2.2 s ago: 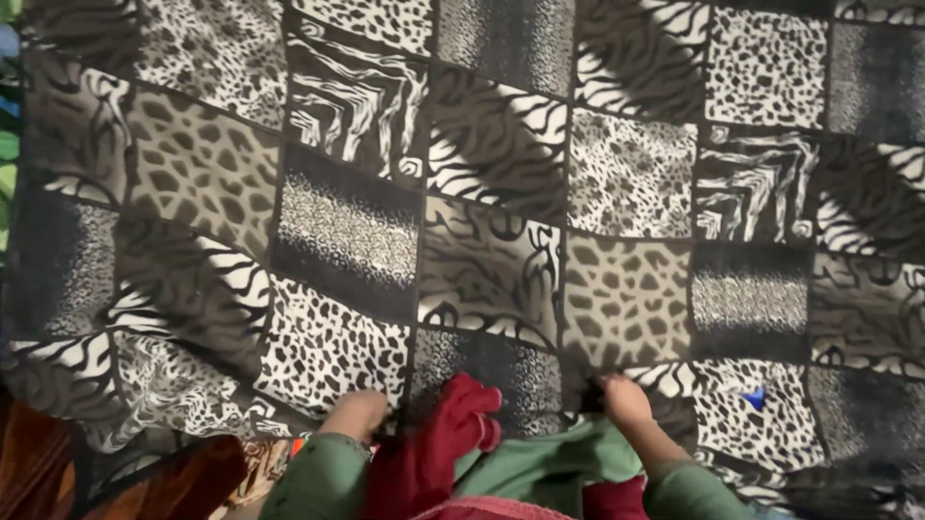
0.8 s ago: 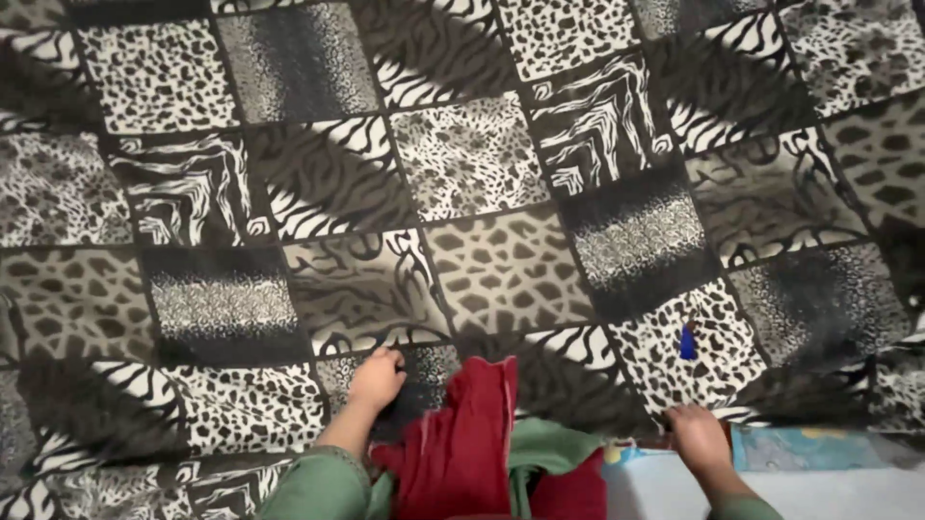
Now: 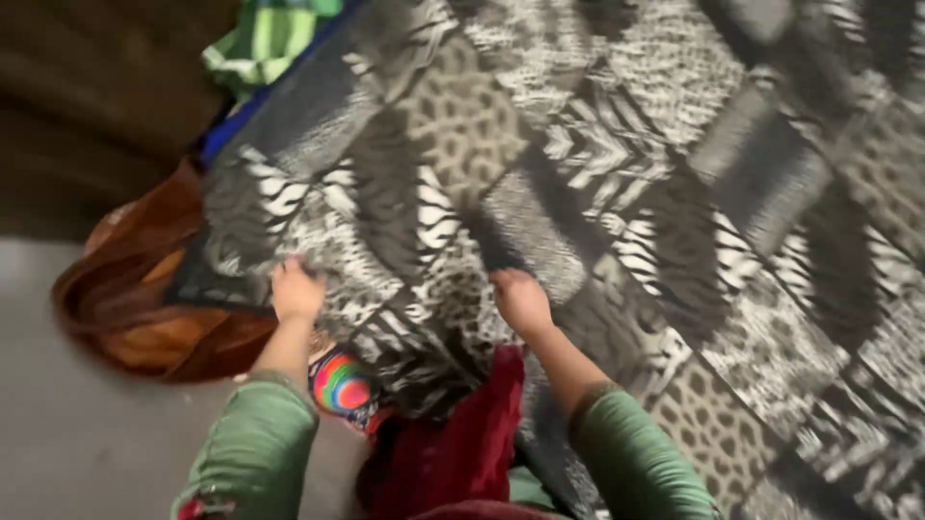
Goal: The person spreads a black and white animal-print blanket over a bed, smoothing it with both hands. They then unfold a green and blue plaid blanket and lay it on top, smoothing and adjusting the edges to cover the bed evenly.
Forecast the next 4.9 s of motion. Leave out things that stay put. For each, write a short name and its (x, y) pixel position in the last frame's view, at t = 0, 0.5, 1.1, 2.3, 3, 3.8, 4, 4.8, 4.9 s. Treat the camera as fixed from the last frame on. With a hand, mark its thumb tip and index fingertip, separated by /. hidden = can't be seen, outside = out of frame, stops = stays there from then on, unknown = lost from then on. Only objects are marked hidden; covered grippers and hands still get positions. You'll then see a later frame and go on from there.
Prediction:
black and white animal-print blanket: (607, 217) (502, 205) (487, 203) (395, 180) (443, 206) (721, 193) stops
left hand: (324, 271)/(302, 264) (247, 233)/(199, 211) (245, 203)/(211, 189) (57, 161)/(39, 169) (270, 209)/(232, 191) (442, 260)/(433, 220) (501, 240)/(491, 199) (660, 134)/(664, 67) (659, 84)/(668, 12)
right hand: (494, 289)/(493, 281) (364, 300)/(380, 268) (359, 297)/(383, 274) (234, 272)/(241, 272) (313, 302)/(299, 272) (476, 297)/(480, 277) (542, 292)/(551, 266) (693, 146)/(705, 112) (695, 87)/(707, 51)

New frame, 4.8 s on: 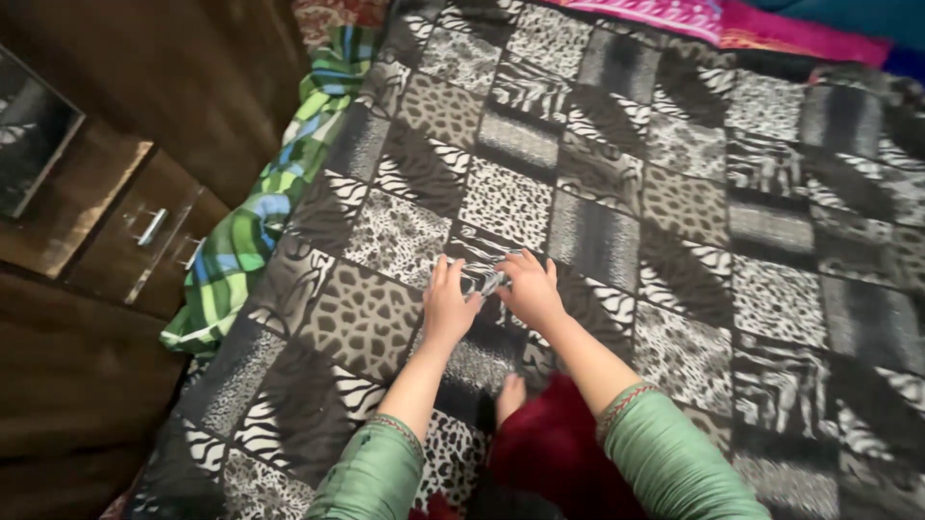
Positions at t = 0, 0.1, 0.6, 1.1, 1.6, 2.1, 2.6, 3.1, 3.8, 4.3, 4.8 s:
green and blue plaid blanket: (267, 209) (267, 209) (267, 209) (267, 209) (267, 209) (267, 209) (267, 209) (267, 209) (356, 62) (359, 64) (336, 48)
left hand: (477, 295)/(462, 262) (465, 269)/(451, 236) (459, 149)/(442, 121) (468, 38)/(450, 5) outside outside outside (405, 9)/(398, 0) (351, 96)/(355, 79) (335, 61)/(333, 58) (318, 27)/(318, 26)
right hand: (498, 292)/(495, 272) (484, 262)/(481, 242) (465, 144)/(461, 131) (520, 50)/(518, 35) outside outside outside outside outside (424, 4)/outside (352, 16)/outside

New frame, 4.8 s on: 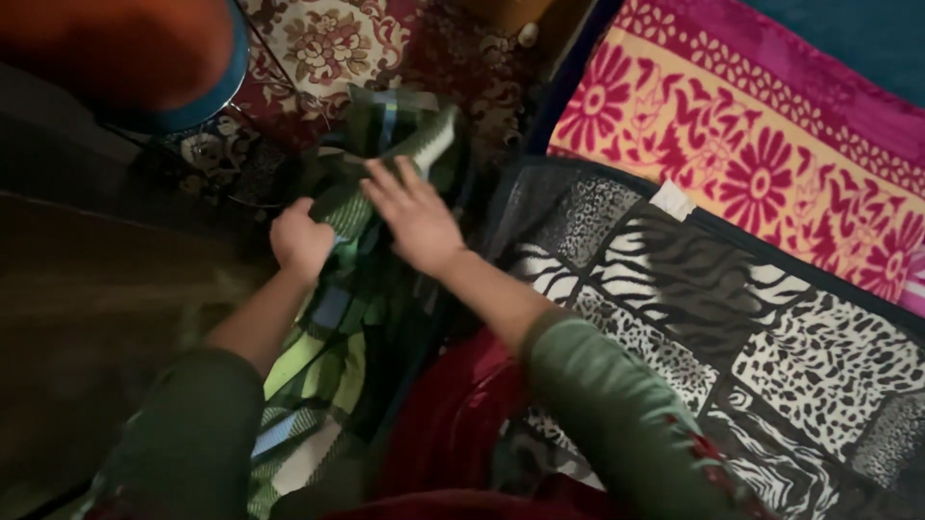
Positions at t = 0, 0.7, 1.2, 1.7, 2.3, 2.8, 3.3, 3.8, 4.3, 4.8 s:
green and blue plaid blanket: (354, 274) (362, 287) (347, 291) (107, 457) hidden outside outside outside hidden hidden
left hand: (315, 226)/(317, 206) (306, 327)/(278, 316) (191, 365)/(181, 351) unknown
right hand: (401, 236)/(367, 182) (331, 260)/(317, 263) (423, 33)/(393, 2) unknown

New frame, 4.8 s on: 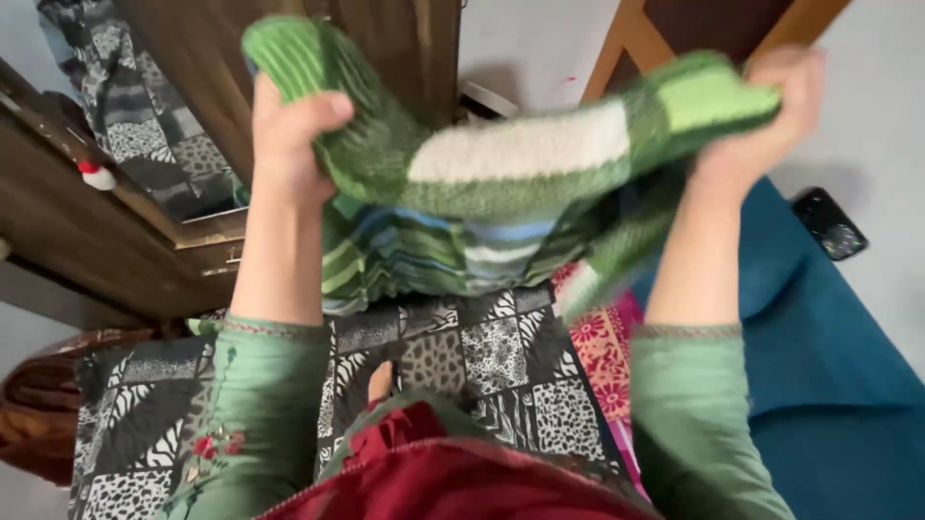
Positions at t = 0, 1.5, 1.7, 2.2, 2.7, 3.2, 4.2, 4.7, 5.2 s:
green and blue plaid blanket: (484, 188) (467, 377) (467, 377) (467, 377) (453, 371) (446, 365) (418, 361) (387, 412) (343, 473)
left hand: (350, 104)/(322, 56) (329, 437)/(319, 406) (353, 377)/(344, 347) (363, 340)/(358, 319) (364, 353)/(364, 341) (371, 347)/(361, 335) (224, 357)/(224, 358) (124, 413)/(133, 407) outside
right hand: (790, 68)/(761, 98) (492, 423)/(494, 411) (476, 382)/(481, 372) (467, 360)/(493, 357) (434, 365)/(447, 357) (392, 384)/(399, 377) (290, 400)/(292, 359) (242, 513)/(203, 482) outside/(182, 517)

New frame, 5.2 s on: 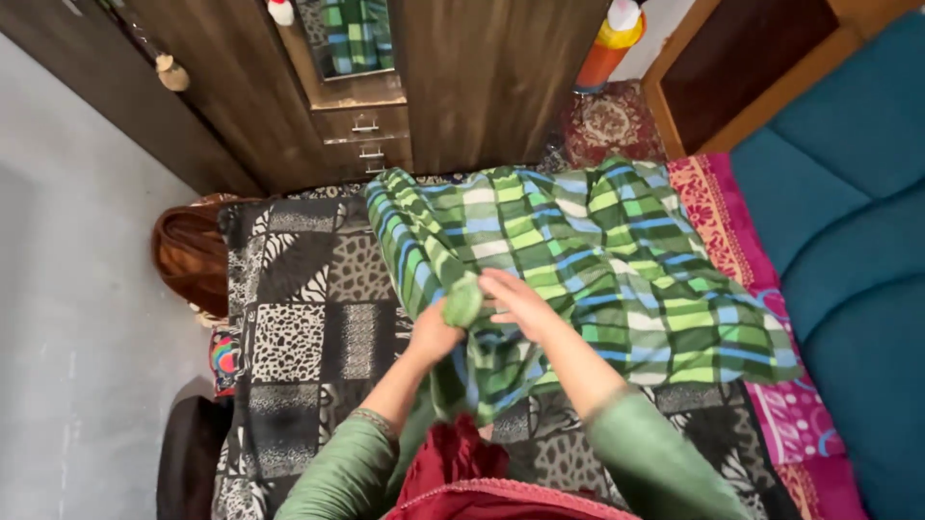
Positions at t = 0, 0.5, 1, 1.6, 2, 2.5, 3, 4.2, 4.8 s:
green and blue plaid blanket: (571, 274) (527, 287) (500, 281) (497, 298) (557, 408) (495, 442) (515, 297) stops
left hand: (467, 330)/(464, 303) (381, 414)/(385, 382) (418, 288)/(412, 299) (362, 304)/(358, 306) (458, 466)/(478, 432) outside outside/(423, 515) outside (838, 430)/(830, 403)
right hand: (480, 275)/(485, 272) (390, 368)/(397, 350) outside/(422, 473) (469, 515)/(478, 493) outside outside outside outside outside

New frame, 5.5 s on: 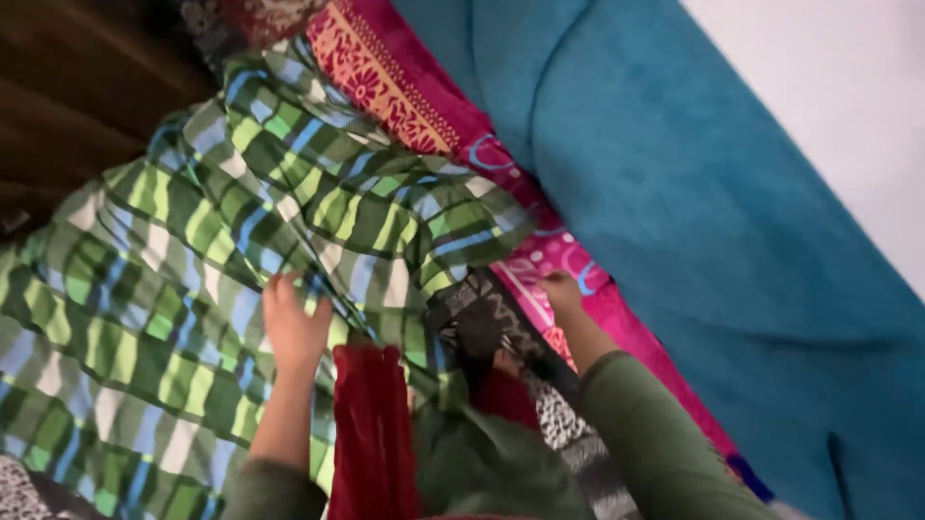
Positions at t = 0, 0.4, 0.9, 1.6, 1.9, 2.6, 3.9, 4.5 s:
green and blue plaid blanket: (246, 267) (246, 267) (287, 306) outside outside outside outside outside
left hand: (324, 301)/(296, 274) (372, 341)/(355, 326) (368, 351)/(346, 338) (404, 476)/(294, 517) outside outside outside outside
right hand: (537, 283)/(543, 276) (521, 248)/(529, 253) (421, 223)/(457, 215) outside/(346, 484) unknown

